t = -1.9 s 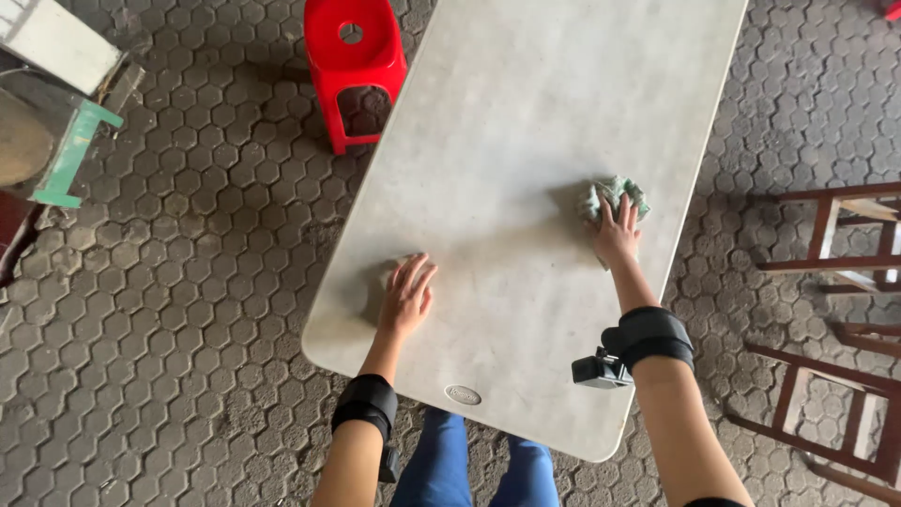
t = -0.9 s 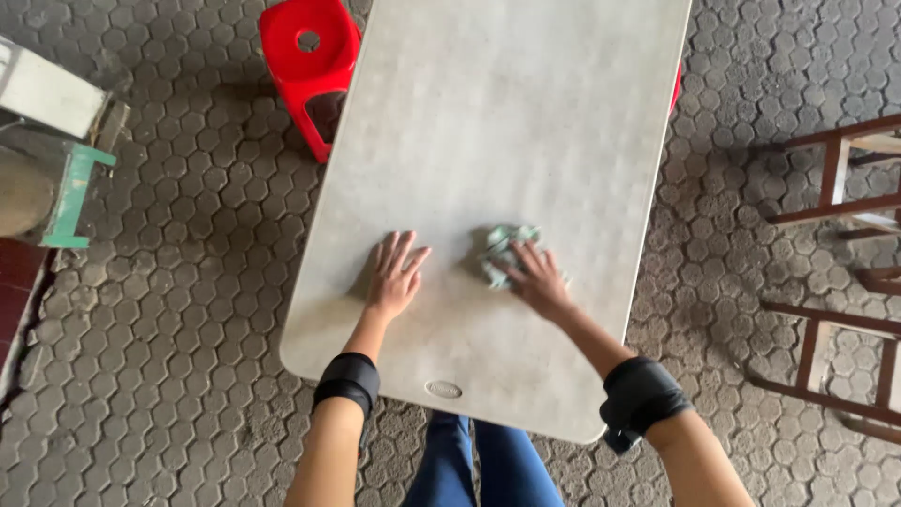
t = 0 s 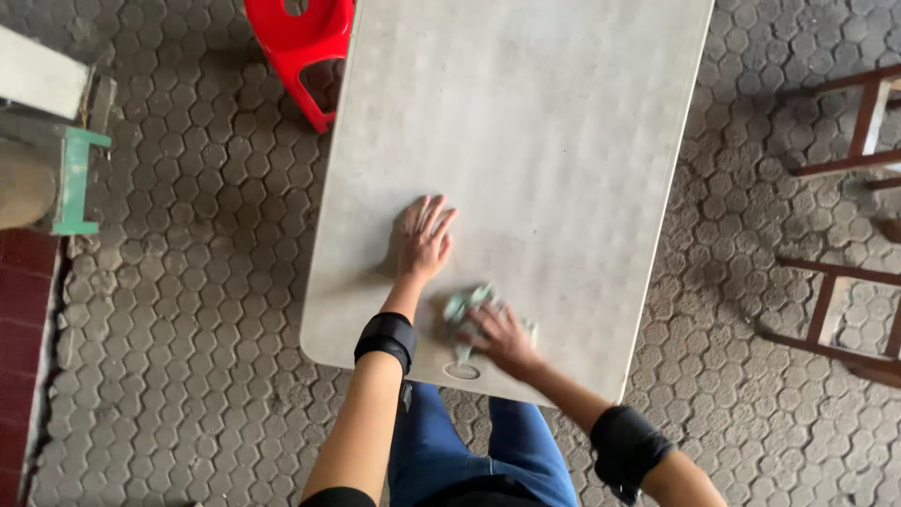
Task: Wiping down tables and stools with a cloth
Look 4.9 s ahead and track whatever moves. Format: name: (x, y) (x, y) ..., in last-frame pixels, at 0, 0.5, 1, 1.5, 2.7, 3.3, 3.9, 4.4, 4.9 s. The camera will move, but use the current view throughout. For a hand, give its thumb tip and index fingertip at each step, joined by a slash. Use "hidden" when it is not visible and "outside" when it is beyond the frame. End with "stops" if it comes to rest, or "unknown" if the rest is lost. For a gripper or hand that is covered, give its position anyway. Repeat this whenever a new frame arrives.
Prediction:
pale green cloth: (476, 315) (542, 243) (493, 310) (359, 287) (359, 332) (619, 307) (425, 233) (415, 37) outside
left hand: (448, 236)/(455, 210) (408, 277)/(422, 256) (383, 286)/(395, 266) (318, 252)/(331, 223) (358, 227)/(367, 202) (402, 247)/(410, 220) (387, 256)/(375, 212) (398, 249)/(395, 212) (381, 248)/(385, 217)
right hand: (478, 345)/(460, 328) (537, 276)/(534, 244) (478, 336)/(478, 301) (362, 319)/(332, 298) (366, 364)/(339, 352) (573, 313)/(606, 290) (421, 269)/(399, 239) (407, 78)/(393, 38) outside

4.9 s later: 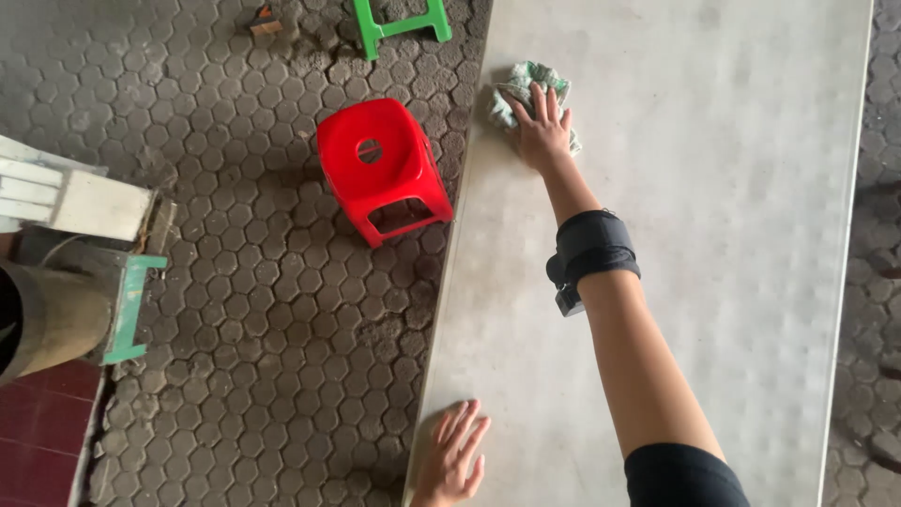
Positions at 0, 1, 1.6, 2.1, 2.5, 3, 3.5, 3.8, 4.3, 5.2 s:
pale green cloth: (532, 99) (584, 358) (661, 145) (598, 361) (706, 376) (802, 161) (673, 165) (647, 315) (626, 493) (529, 444)
left hand: (482, 455)/(483, 415) (483, 421)/(487, 393) (515, 400)/(527, 368) (513, 389)/(524, 360) (552, 353)/(560, 325) (595, 334)/(605, 306) (593, 334)/(604, 306) (586, 339)/(595, 311) (580, 366)/(590, 343) (463, 471)/(491, 458)
right hand: (508, 132)/(506, 93) (584, 392)/(562, 372) (635, 178)/(638, 143) (594, 391)/(579, 367) (683, 411)/(679, 375) (762, 188)/(779, 156) (655, 202)/(656, 172) (640, 352)/(625, 326) outside (510, 473)/(512, 436)

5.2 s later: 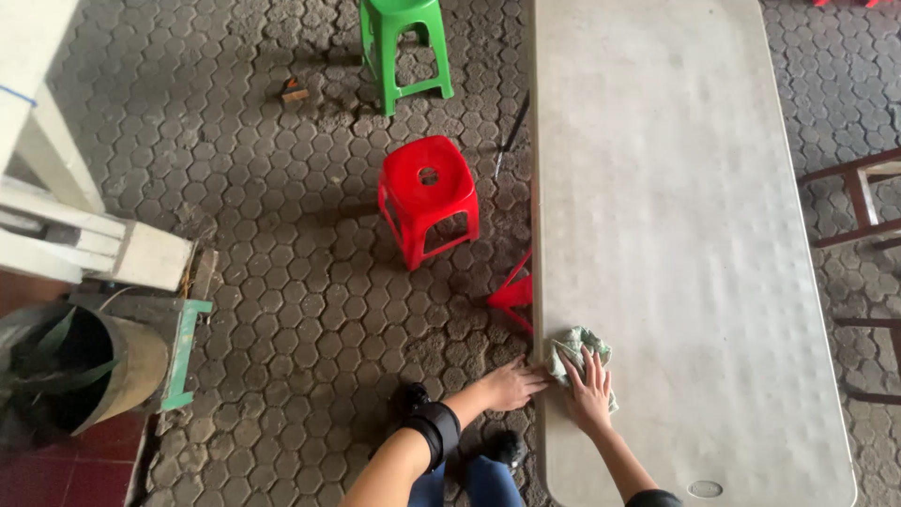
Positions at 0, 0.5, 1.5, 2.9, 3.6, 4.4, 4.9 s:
pale green cloth: (580, 358) (554, 332) (525, 95) (516, 71) (619, 218) (569, 38) (646, 35)
left hand: (531, 398)/(552, 379) (455, 352)/(465, 341) (437, 218)/(438, 207) (531, 167)/(544, 147) (531, 162)/(548, 141) (532, 163)/(546, 143) (540, 149)/(559, 129)
right hand: (570, 389)/(565, 353) (540, 360)/(536, 326) (510, 119)/(509, 93) (507, 95)/(504, 65) (592, 231)/(618, 210) (551, 63)/(556, 32) (626, 54)/(633, 28)

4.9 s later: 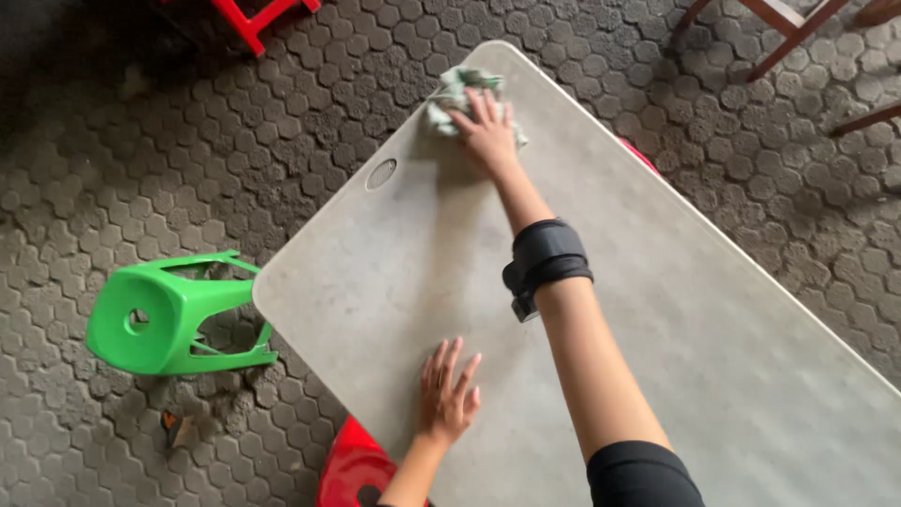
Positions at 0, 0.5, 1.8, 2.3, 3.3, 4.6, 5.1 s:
pale green cloth: (469, 103) (472, 100) (606, 278) (449, 417) (735, 269) outside (425, 459)
left hand: (474, 387)/(477, 353) (466, 370)/(471, 339) (468, 384)/(465, 355) (440, 364)/(432, 342) (573, 440)/(559, 400) outside outside
right hand: (464, 139)/(447, 107) (468, 133)/(452, 105) (593, 315)/(590, 278) (464, 445)/(430, 430) (714, 300)/(726, 256) outside (441, 478)/(425, 447)

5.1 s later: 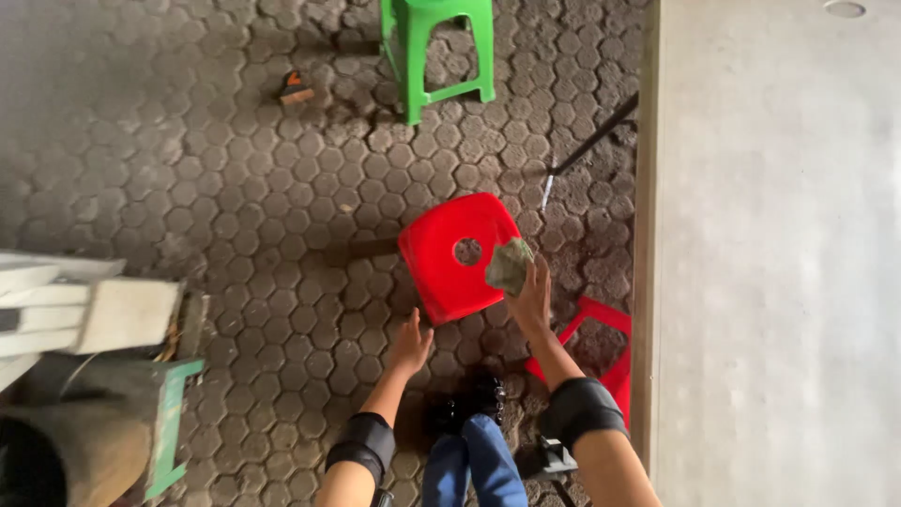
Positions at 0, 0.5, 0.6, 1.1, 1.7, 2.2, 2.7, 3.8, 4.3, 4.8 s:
pale green cloth: (511, 266) (521, 217) (530, 211) (512, 279) (523, 381) (531, 387) (548, 421) (449, 398) (529, 440) (460, 359)
red plastic stool: (460, 256) (467, 239) (467, 237) (445, 292) (454, 369) (464, 375) (482, 403) (493, 394) (505, 398) (501, 393)
left hand: (434, 330)/(416, 308) (444, 256)/(411, 237) (441, 255)/(410, 237) (410, 316)/(374, 293) (404, 418)/(390, 377) (418, 412)/(404, 371) (439, 436)/(420, 398) (424, 427)/(423, 410) (418, 418)/(422, 409) (423, 422)/(424, 419)
right hand: (505, 291)/(524, 258) (511, 226)/(532, 201) (517, 217)/(534, 193) (504, 284)/(515, 257) (511, 399)/(525, 364) (519, 397)/(537, 370) (534, 424)/(554, 401) (441, 435)/(443, 395) (510, 472)/(526, 435) (453, 394)/(454, 360)

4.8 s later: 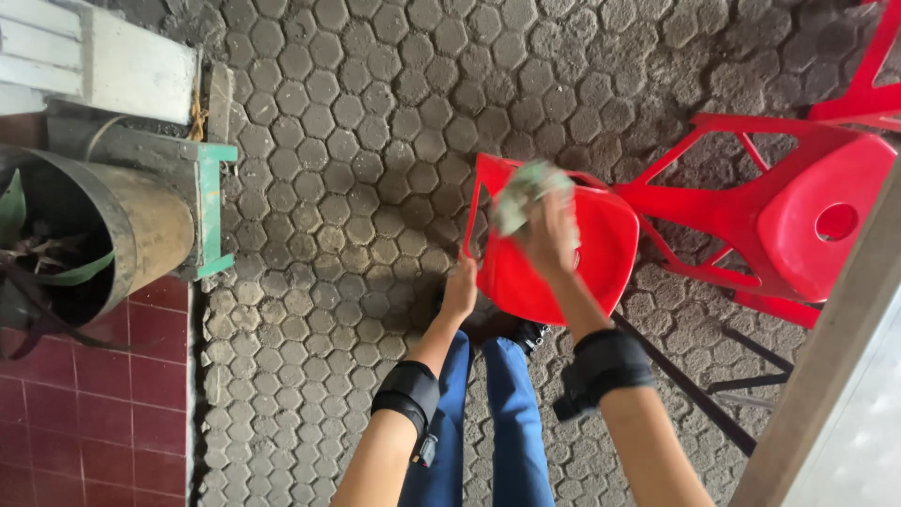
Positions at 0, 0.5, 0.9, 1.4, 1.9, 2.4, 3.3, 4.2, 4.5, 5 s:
pale green cloth: (532, 199) (587, 274) (517, 245) (596, 243) (604, 247) (600, 263) (516, 341) (596, 206) (636, 64) outside
red plastic stool: (553, 244) (538, 246) (544, 248) (527, 240) (532, 230) (527, 242) (521, 373) hidden hidden hidden
left hand: (470, 261)/(468, 258) (506, 294)/(497, 250) (494, 276)/(474, 236) (482, 256)/(463, 223) (482, 244)/(466, 210) (477, 258)/(462, 222) (436, 303)/(434, 269) (357, 98)/(358, 71) outside outside
right hand: (515, 237)/(525, 199) (559, 294)/(589, 266) (502, 279)/(510, 236) (569, 257)/(617, 226) (577, 256)/(616, 228) (571, 273)/(620, 256) (508, 351)/(541, 321) (575, 227)/(644, 175) (617, 102)/(686, 25) outside

